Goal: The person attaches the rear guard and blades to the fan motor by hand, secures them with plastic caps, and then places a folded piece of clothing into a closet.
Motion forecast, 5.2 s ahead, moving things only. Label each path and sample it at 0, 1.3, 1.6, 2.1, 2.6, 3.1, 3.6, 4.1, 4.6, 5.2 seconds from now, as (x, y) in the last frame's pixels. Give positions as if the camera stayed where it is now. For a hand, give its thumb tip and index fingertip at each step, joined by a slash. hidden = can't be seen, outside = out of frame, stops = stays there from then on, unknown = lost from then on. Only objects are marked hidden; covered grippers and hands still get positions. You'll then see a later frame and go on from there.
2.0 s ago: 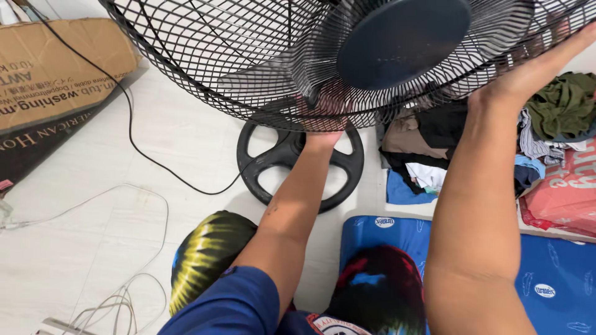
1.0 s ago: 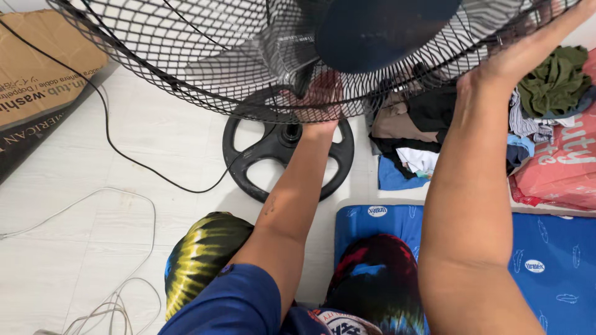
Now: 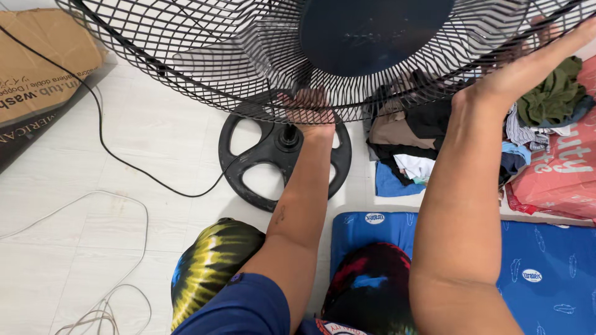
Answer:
black pedestal fan: (345, 48) (353, 52) (377, 51) (367, 68) stops
left hand: (280, 92)/(300, 105) (296, 90)/(316, 73) (292, 98)/(314, 90) (251, 123)/(262, 132) (255, 141)/(261, 142) (228, 192)/(236, 185) outside outside outside outside
right hand: (566, 35)/(591, 13) (574, 47)/(552, 11) (531, 78)/(538, 52) (348, 141)/(343, 136) (303, 135)/(302, 134) (265, 181)/(264, 180) (244, 277)/(255, 260) outside (115, 277)/(158, 262) outside

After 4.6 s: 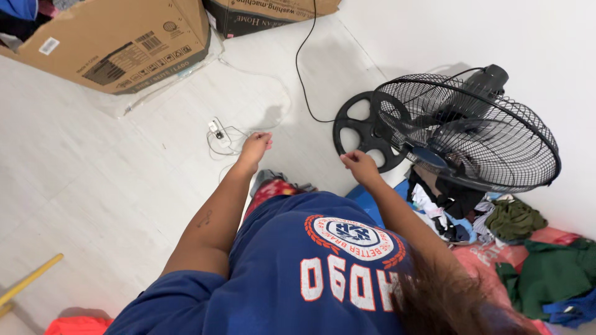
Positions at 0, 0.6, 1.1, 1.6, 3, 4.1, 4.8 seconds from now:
left hand: (269, 132)/(270, 134) (262, 112)/(264, 118) (245, 78)/(287, 59) (235, 142)/(251, 108) (197, 245)/(196, 237) (184, 313)/(183, 305) (174, 298)/(175, 290)
right hand: (341, 157)/(343, 159) (332, 112)/(334, 115) (330, 93)/(328, 85) (286, 113)/(278, 84) (239, 181)/(246, 173) (202, 238)/(207, 228) (205, 196)/(212, 189)

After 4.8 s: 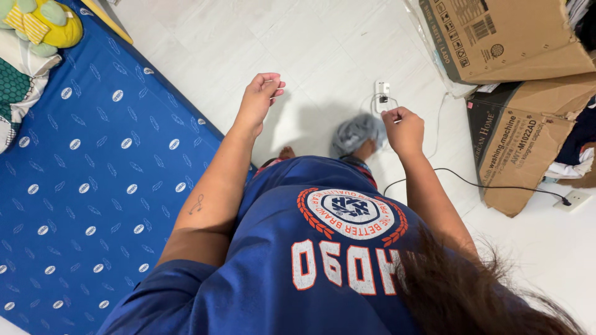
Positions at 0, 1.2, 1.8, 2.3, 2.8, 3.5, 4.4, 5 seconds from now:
light gray shorts: (356, 135) (356, 135) (356, 135) (245, 106) (314, 31) outside outside outside
left hand: (277, 81)/(280, 78) (275, 86)/(278, 81) (271, 110)/(272, 109) (270, 112)/(275, 103) (305, 63)/(310, 60) outside outside outside
right hand: (384, 113)/(388, 118) (347, 123)/(353, 123) (337, 111)/(342, 110) (305, 114)/(310, 110) (342, 14)/(353, 3) outside outside outside

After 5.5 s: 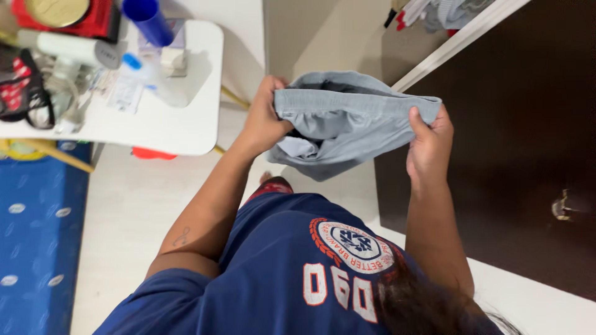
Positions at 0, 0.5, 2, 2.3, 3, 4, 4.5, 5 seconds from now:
light gray shorts: (345, 123) outside outside outside outside outside hidden hidden
left hand: (290, 123)/(286, 96) (401, 4)/outside outside unknown
right hand: (413, 108)/(415, 100) (371, 31)/outside outside outside outside outside outside outside

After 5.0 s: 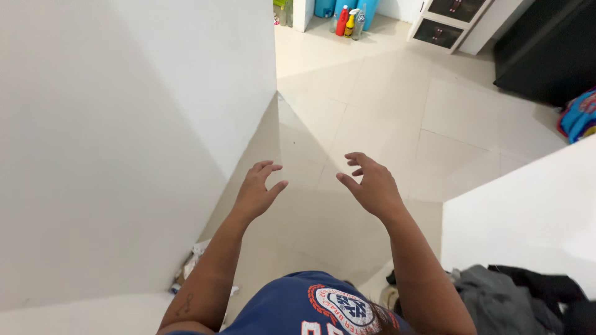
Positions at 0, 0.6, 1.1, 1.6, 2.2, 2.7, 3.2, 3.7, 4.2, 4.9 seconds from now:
left hand: (285, 184)/(279, 169) (325, 113)/(315, 102) (305, 81)/(291, 73) outside outside outside outside outside outside outside
right hand: (339, 175)/(348, 158) (378, 72)/(379, 60) (369, 21)/(368, 14) outside outside outside outside outside outside outside

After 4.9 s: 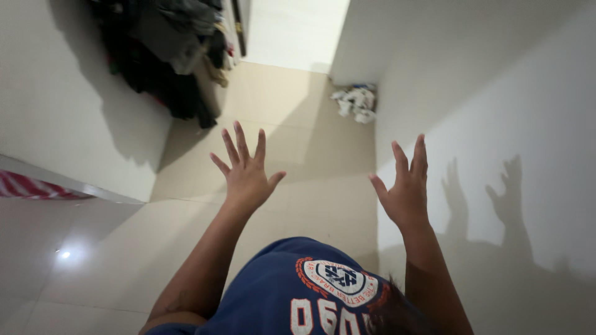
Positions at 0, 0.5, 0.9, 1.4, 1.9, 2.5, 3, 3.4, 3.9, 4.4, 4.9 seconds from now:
left hand: (285, 177)/(260, 132) (239, 178)/(205, 148) (246, 79)/(216, 54) outside outside outside outside outside outside outside outside
right hand: (370, 178)/(394, 142) (309, 144)/(317, 107) (295, 47)/(300, 14) outside outside outside outside outside outside outside outside

